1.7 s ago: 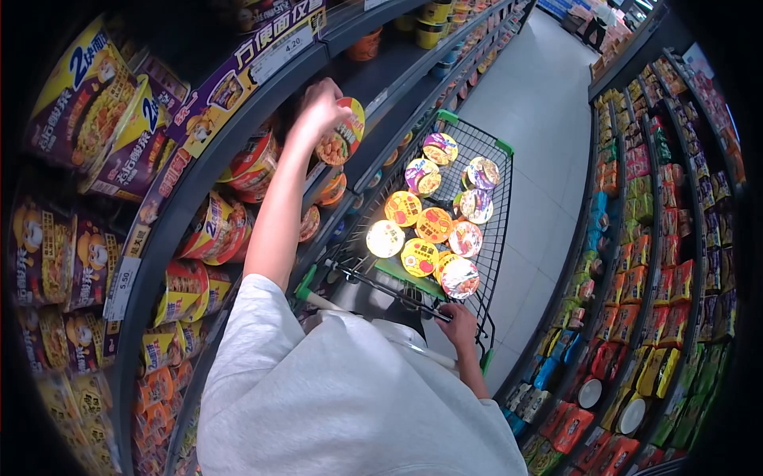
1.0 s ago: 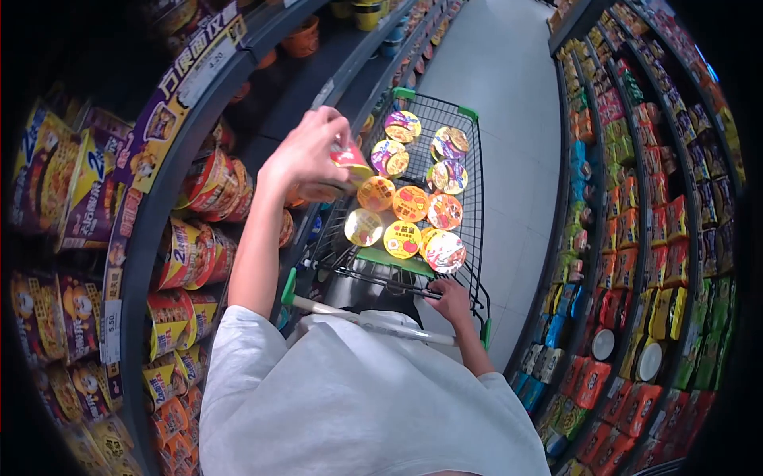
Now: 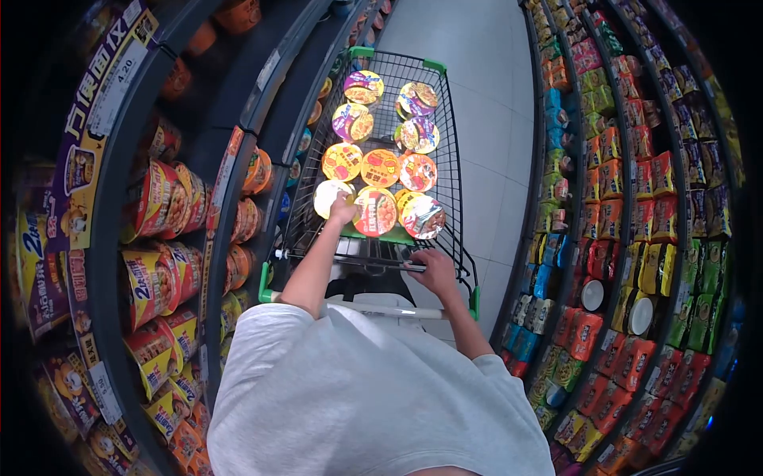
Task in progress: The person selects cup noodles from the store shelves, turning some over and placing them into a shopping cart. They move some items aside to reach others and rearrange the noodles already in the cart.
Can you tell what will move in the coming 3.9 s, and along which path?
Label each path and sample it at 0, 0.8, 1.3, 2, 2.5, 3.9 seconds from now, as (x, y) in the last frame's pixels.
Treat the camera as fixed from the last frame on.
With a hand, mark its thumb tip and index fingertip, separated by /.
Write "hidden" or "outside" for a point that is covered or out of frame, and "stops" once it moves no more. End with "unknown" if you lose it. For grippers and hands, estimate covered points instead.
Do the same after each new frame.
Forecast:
orange cup noodle bowl: (259, 171) (259, 171) (259, 171) (259, 171) (262, 165) (286, 146)
left hand: (357, 207)/(345, 195) (355, 247)/(354, 241) (354, 236)/(348, 224) (279, 187)/(286, 189) (257, 185)/(262, 180) (283, 149)/(263, 177)

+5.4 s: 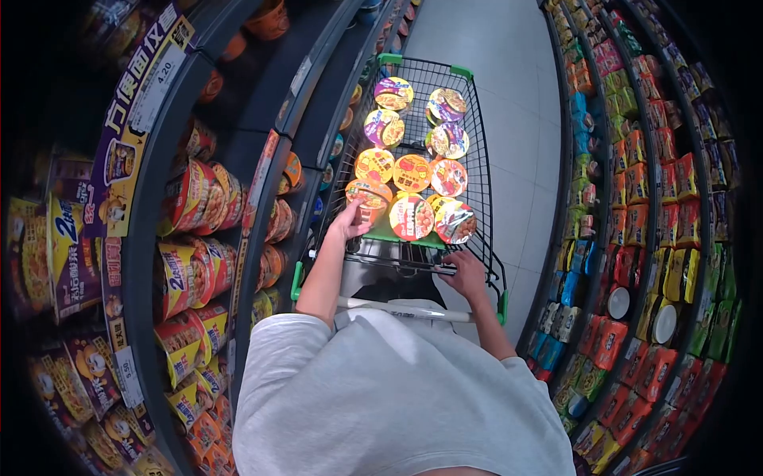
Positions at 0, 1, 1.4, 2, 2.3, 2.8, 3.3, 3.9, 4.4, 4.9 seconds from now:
orange cup noodle bowl: (290, 173) (290, 173) (290, 173) (291, 171) (290, 170) (304, 172) (367, 132) (428, 163) (455, 179) (455, 177)
left hand: (363, 198)/(365, 208) (366, 222)/(350, 217) (333, 171)/(328, 159) (297, 169)/(292, 169) (298, 167)/(280, 158) (307, 163)/(295, 167) (369, 146)/(347, 115) (421, 164)/(412, 171) (440, 185)/(433, 176) (400, 214)/(400, 203)

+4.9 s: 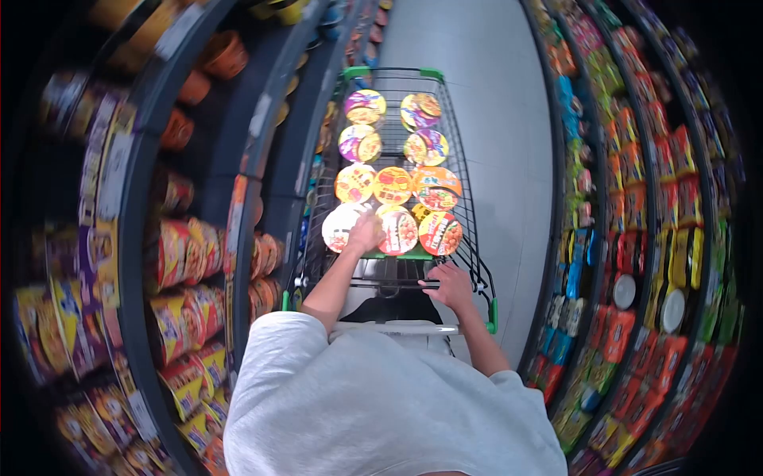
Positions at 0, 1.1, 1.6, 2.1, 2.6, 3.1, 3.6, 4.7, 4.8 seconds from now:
red cup noodle bowl: (174, 253) (174, 253) (174, 253) (168, 255) (216, 266) (335, 330) (384, 365) (393, 186) (394, 188)
left hand: (381, 234)/(380, 223) (359, 252)/(352, 242) (173, 276)/(201, 257) (163, 266)/(200, 254) (230, 302)/(232, 280) (336, 292)/(351, 285) (357, 316)/(403, 318) (382, 195)/(376, 193) (376, 189)/(374, 188)

